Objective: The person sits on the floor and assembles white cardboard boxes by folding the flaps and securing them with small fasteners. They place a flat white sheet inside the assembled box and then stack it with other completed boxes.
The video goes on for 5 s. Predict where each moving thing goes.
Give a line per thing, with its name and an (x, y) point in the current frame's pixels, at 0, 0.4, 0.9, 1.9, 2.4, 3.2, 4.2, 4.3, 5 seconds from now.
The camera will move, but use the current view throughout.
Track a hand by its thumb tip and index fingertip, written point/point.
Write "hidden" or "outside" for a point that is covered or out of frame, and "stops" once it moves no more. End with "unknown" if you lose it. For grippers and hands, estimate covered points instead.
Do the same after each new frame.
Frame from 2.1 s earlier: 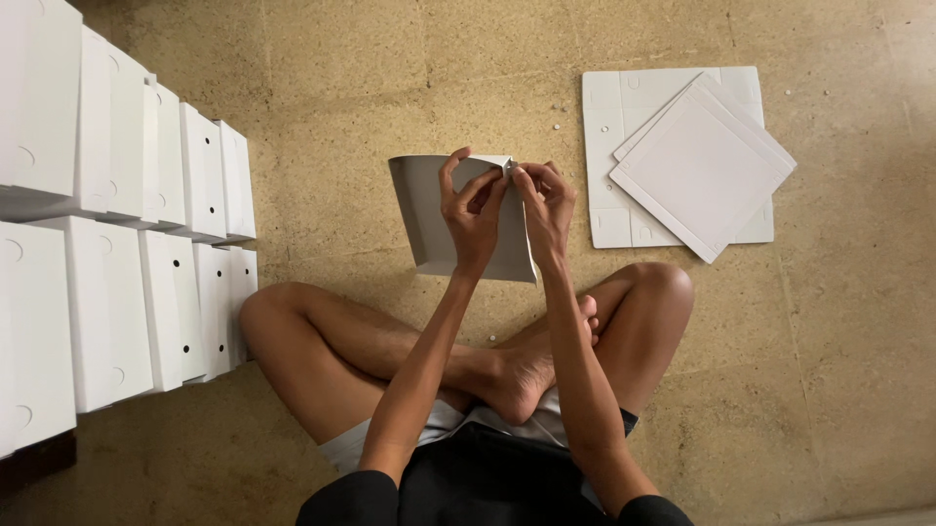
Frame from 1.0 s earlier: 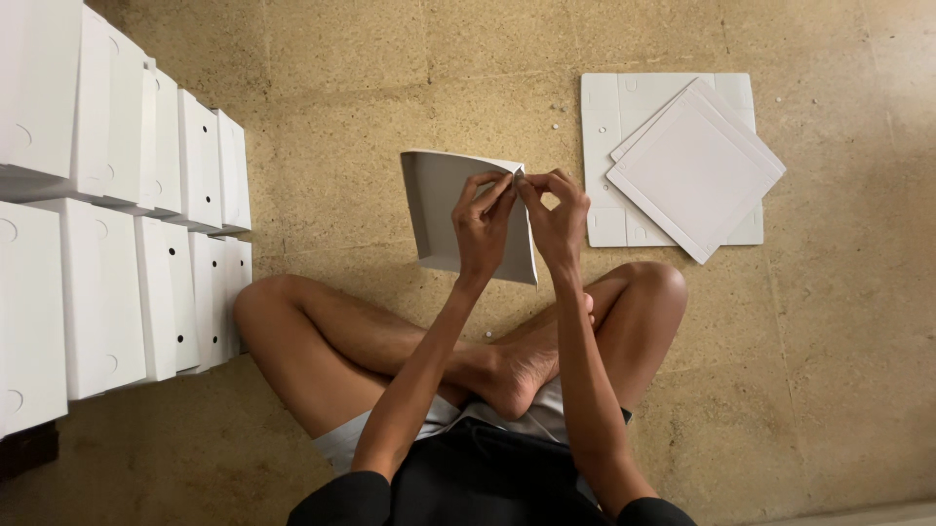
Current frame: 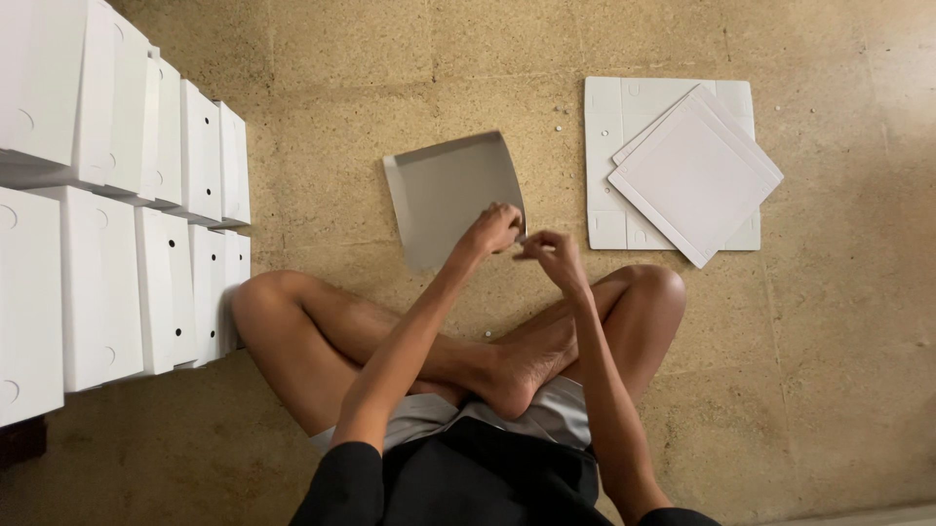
white cardboard box tray with grey inside: (453, 197) (452, 216) (455, 216) (458, 213) (454, 218) (461, 223) (455, 204) stops
left hand: (515, 231)/(517, 235) (502, 253)/(506, 252) (503, 259)/(510, 256) (511, 265)/(509, 265) (511, 266)/(509, 264) (468, 306)/(454, 268) (492, 283)/(491, 271) (490, 279)/(490, 272) (493, 273)/(488, 264)
right hand: (519, 248)/(517, 247) (516, 271)/(514, 261) (518, 272)/(516, 267) (517, 267)/(520, 266) (517, 265)/(519, 265) (478, 285)/(469, 281) (501, 274)/(500, 263) (502, 272)/(503, 260) (499, 265)/(503, 250)

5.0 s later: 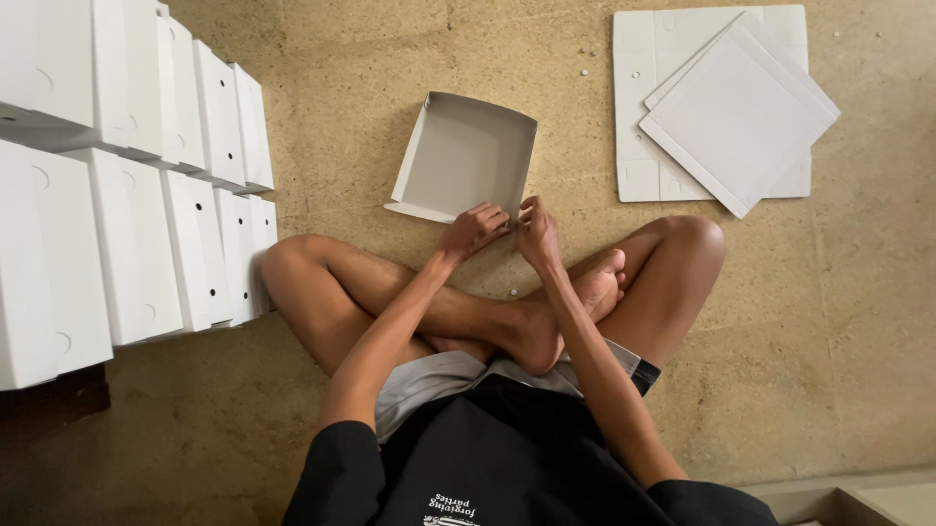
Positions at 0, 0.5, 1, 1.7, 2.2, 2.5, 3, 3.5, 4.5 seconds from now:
left hand: (512, 231)/(507, 222) (433, 236)/(436, 215) (431, 218)/(419, 220) (399, 231)/(412, 219) (405, 220)/(406, 225) (408, 230)/(426, 215) (398, 219)/(401, 225) (398, 220)/(402, 226) (395, 233)/(409, 229)
right hand: (519, 223)/(522, 206) (502, 241)/(487, 217) (498, 216)/(498, 220) (507, 223)/(494, 222) (513, 226)/(494, 222) (512, 225)/(514, 199) (520, 215)/(517, 217) (520, 217)/(516, 217) (507, 216)/(508, 213)

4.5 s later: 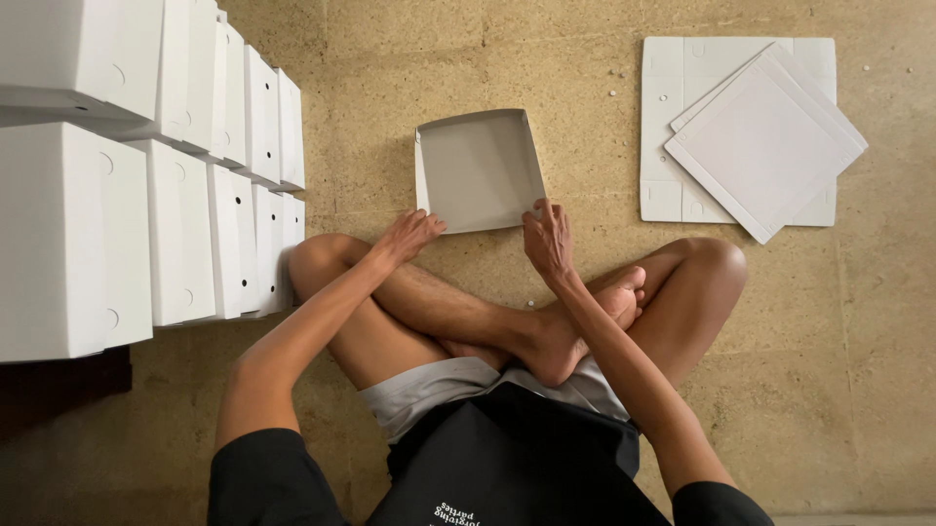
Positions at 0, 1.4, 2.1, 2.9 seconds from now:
white cardboard box tray with grey inside: (478, 171) (466, 154) stops
left hand: (417, 238)/(431, 234) (478, 239)/(473, 239) stops
right hand: (528, 227)/(530, 225) (482, 243)/(485, 233) (479, 241)/(482, 236) (476, 233)/(478, 236)

